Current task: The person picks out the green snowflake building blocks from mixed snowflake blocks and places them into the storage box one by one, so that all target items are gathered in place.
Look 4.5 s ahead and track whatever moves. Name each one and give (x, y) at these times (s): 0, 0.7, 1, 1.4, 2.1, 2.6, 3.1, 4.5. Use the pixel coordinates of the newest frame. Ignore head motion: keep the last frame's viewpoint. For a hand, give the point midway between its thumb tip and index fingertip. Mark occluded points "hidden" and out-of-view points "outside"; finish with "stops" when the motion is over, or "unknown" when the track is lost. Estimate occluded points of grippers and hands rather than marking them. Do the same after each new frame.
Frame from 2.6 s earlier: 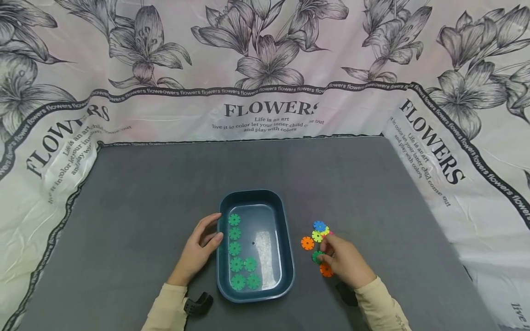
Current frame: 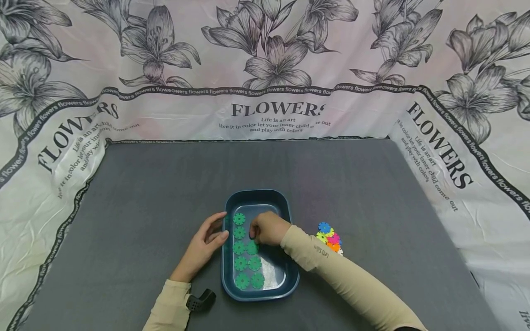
green snowflake block: (336, 260) (336, 260) (336, 260) (336, 260) (339, 260) (337, 261) (330, 235) (253, 232)
right hand: (260, 239) (329, 226) (340, 250) (338, 260) (340, 260) (341, 259) (335, 231) (260, 225)

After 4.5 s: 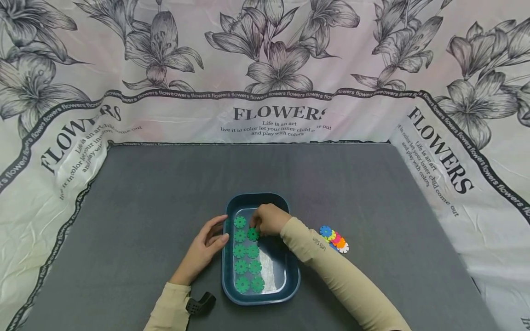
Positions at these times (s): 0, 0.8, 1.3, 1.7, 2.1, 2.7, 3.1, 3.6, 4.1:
green snowflake block: hidden hidden hidden (353, 269) (342, 263) (332, 246) (291, 217) (252, 220) (252, 221)
right hand: (261, 228) (286, 215) (338, 246) (350, 265) (344, 261) (338, 239) (298, 213) (258, 213) (259, 216)

